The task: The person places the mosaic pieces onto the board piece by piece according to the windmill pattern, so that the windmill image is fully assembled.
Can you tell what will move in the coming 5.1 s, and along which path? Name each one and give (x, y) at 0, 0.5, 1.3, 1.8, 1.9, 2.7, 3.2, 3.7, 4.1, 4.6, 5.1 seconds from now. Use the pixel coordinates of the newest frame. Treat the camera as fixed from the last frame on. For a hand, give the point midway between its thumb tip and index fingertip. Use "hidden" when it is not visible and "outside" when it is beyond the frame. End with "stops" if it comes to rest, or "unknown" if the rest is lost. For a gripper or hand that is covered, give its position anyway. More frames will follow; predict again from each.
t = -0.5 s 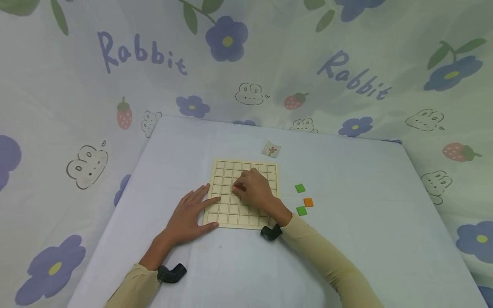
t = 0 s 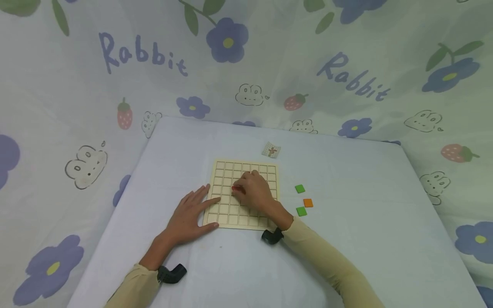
green square tile: (300, 188) (300, 188) (301, 187) (295, 187) (291, 187) (243, 203) stops
right hand: (228, 191) (256, 188) (295, 189) (291, 188) (287, 188) (236, 207) (236, 203) (242, 206) (267, 207) (301, 203) (303, 206)

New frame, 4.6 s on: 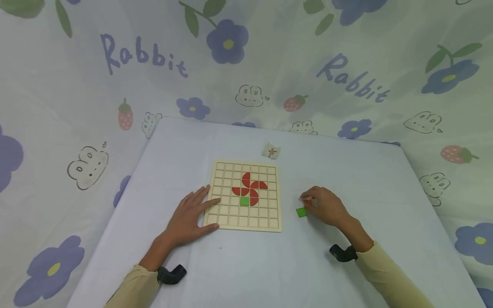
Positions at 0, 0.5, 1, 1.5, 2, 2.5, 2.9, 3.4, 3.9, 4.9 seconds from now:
orange square tile: (307, 203) (306, 203) (275, 203) (248, 211) (244, 210) stops
green square tile: (301, 212) (301, 212) (301, 212) (301, 212) (301, 212) (301, 212) (301, 212) (301, 212) (291, 209) (241, 221)
right hand: (301, 204) (303, 207) (272, 207) (244, 216) (241, 215) (241, 217) (259, 218) (292, 218) (285, 215) (235, 230)

